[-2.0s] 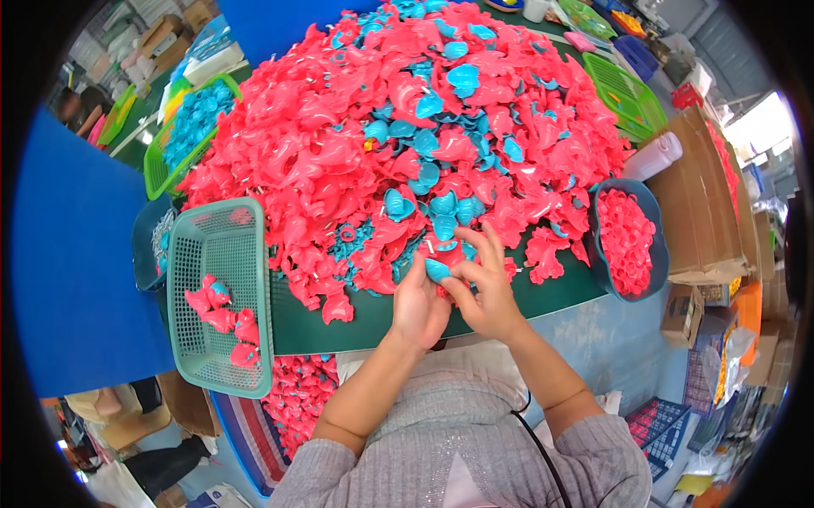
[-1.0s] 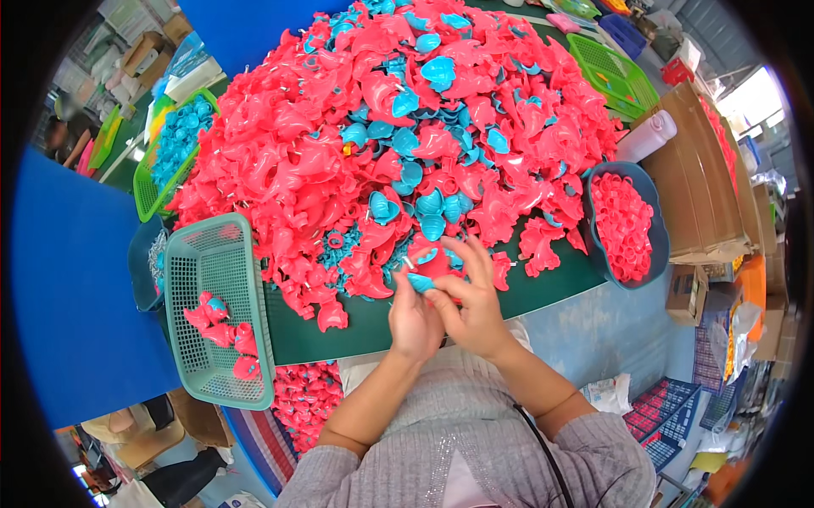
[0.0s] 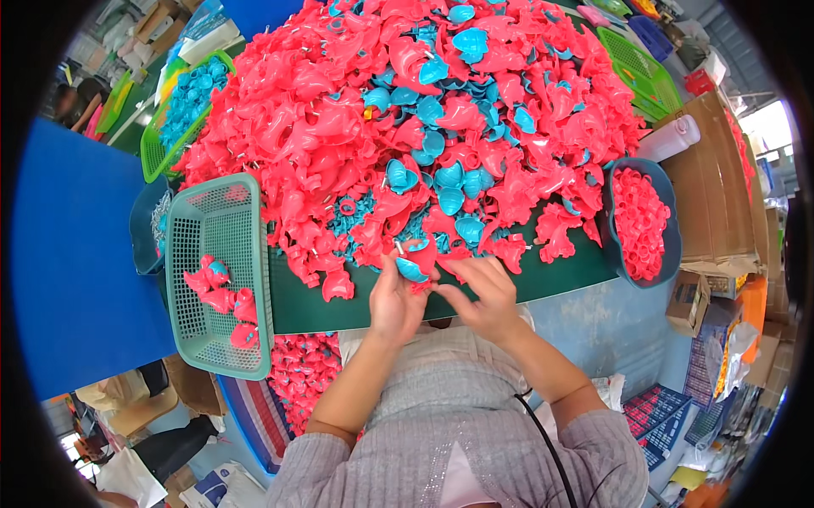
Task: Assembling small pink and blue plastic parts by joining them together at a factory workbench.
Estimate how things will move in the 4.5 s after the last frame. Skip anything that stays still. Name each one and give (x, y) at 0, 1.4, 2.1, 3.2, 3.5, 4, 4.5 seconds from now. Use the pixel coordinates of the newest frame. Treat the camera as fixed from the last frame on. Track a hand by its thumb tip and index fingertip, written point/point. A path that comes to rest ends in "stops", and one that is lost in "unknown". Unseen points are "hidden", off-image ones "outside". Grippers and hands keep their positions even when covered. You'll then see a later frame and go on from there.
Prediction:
pink toy body shell with pin: (417, 258) (416, 254) (393, 247) (432, 240) (441, 245) (441, 257) (443, 260)
blue ribbed plastic shell: (411, 269) (406, 265) (381, 262) (414, 258) (422, 264) (430, 273) (423, 280)
left hand: (382, 253)/(418, 243) (383, 243)/(415, 236) (380, 245)/(389, 232) (437, 251)/(428, 227) (395, 239)/(431, 225) (402, 258)/(435, 232) (454, 279)/(439, 241)
right hand: (445, 283)/(452, 269) (498, 234)/(503, 235) (464, 264)/(473, 246) (459, 290)/(462, 249) (448, 293)/(451, 246) (450, 301)/(448, 245) (459, 287)/(455, 230)

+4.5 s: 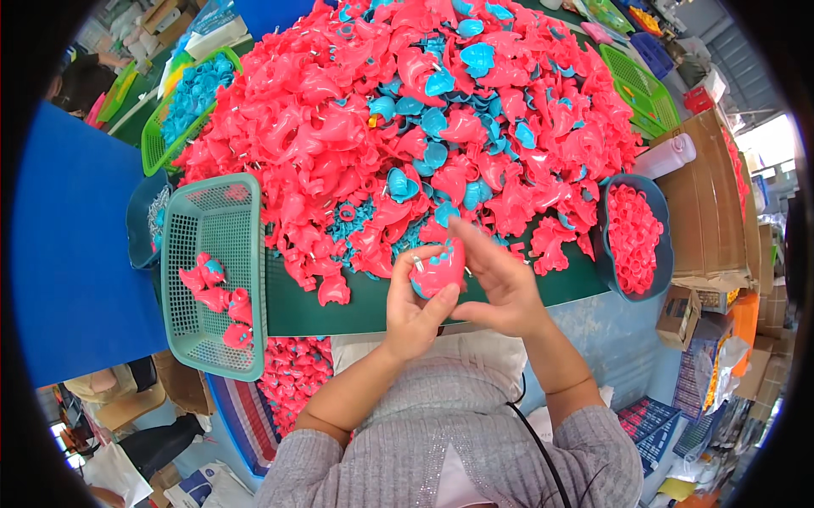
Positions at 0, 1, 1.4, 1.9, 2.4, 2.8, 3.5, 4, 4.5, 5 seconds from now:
pink toy body shell with pin: (439, 269) (417, 251) (340, 245) (369, 231) (403, 203) (419, 209) (233, 244) (220, 242) stops
pink toy cover half: (440, 273) (417, 251) (342, 245) (371, 232) (403, 203) (419, 209) (233, 244) (220, 242) stops
small pink ring: hidden hidden hidden hidden (465, 188) (443, 226) (248, 245) hidden hidden hidden
pink toy body shell: hidden hidden hidden hidden hidden hidden hidden (424, 236) (368, 295) (400, 295)
left hand: (449, 289)/(436, 251) (415, 267)/(412, 252) (317, 252)/(338, 234) (351, 240)/(367, 222) (376, 206)/(400, 194) (383, 213)/(409, 197) (218, 259)/(242, 228) (406, 249)/(422, 232) (347, 288)/(370, 285) (379, 285)/(400, 282)
right hand: (454, 296)/(452, 241) (421, 266)/(416, 243) (445, 172)/(448, 162) (476, 181)/(480, 165) (470, 197)/(470, 192) (448, 242)/(453, 216) (447, 205)/(459, 168) (431, 274)/(421, 257) (442, 269)/(438, 263) (431, 251)/(432, 246)

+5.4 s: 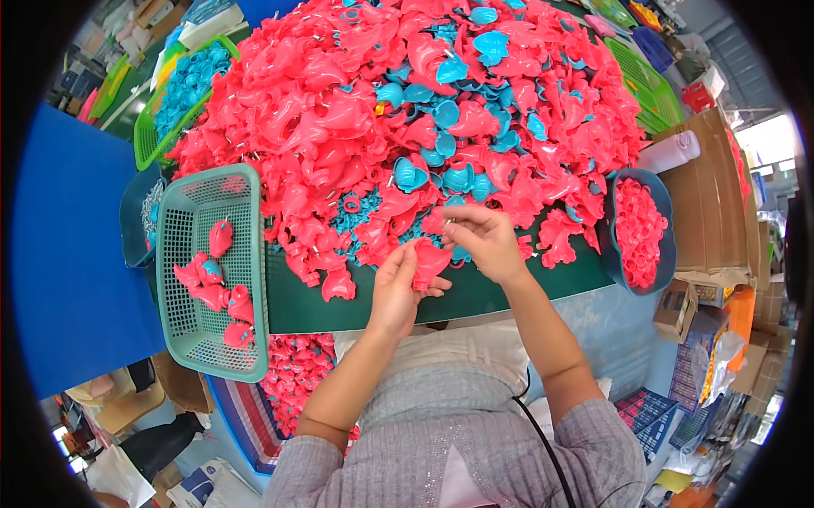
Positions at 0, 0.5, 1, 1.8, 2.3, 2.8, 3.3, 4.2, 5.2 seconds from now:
pink toy body shell: (429, 262) (436, 264) (436, 273) (412, 277) (441, 281) (413, 275) (432, 269) (438, 240) (445, 246)
blue ribbed plastic shell: (454, 203) (454, 203) (454, 203) (454, 203) (454, 203) (457, 209) (437, 259) (432, 260) (434, 266)
small blue plastic lever: hidden hidden hidden hidden (443, 259) (415, 255) (421, 249) (435, 235) (443, 240)
small metal pin: (446, 224) (444, 245) (424, 248) (398, 252) (433, 252) (397, 251) (415, 237) (417, 240) (424, 243)
left hand: (410, 248)/(425, 240) (417, 250)/(436, 241) (416, 262)/(433, 249) (398, 264)/(410, 262) (433, 267)/(443, 264) (389, 260)/(413, 261) (423, 236)/(427, 235) (394, 242)/(433, 226) (404, 246)/(447, 230)
right hand: (448, 229)/(442, 214) (454, 248)/(454, 246) (437, 244)/(438, 237) (447, 261)/(451, 258) (457, 270)/(456, 260) (447, 243)/(455, 225) (453, 276)/(447, 268) (443, 275)/(444, 266) (443, 282)/(448, 275)

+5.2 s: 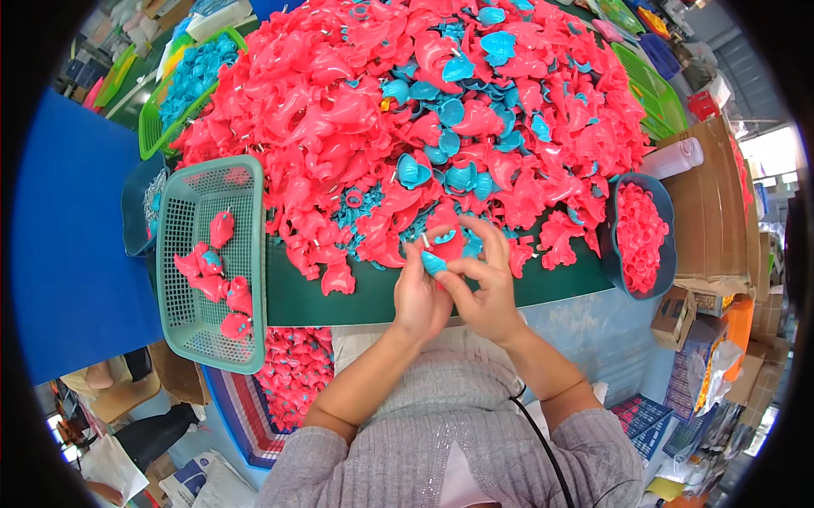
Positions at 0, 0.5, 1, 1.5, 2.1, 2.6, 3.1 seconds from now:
pink toy body shell: (445, 244) (413, 258) (411, 266) (399, 262) (414, 275) (423, 284) (422, 278)
blue ribbed plastic shell: (434, 263) (398, 269) (395, 273) (382, 270) (400, 283) (408, 293) (406, 285)
small blue plastic lever: (444, 237) (411, 241) (411, 248) (397, 244) (411, 257) (420, 268) (420, 262)
small metal pin: (425, 240) (390, 244) (391, 247) (377, 245) hidden hidden hidden
left hand: (405, 242)/(447, 228) (372, 244)/(415, 235) (374, 244)/(412, 245) (364, 241)/(400, 239) (384, 252)/(416, 253) (395, 261)/(424, 266) (394, 254)/(421, 261)
right hand: (443, 279)/(447, 273) (500, 199)/(511, 176) (460, 175)/(461, 165) (483, 179)/(488, 159) (569, 203)/(582, 192) (499, 201)/(522, 178) (502, 188)/(505, 169)

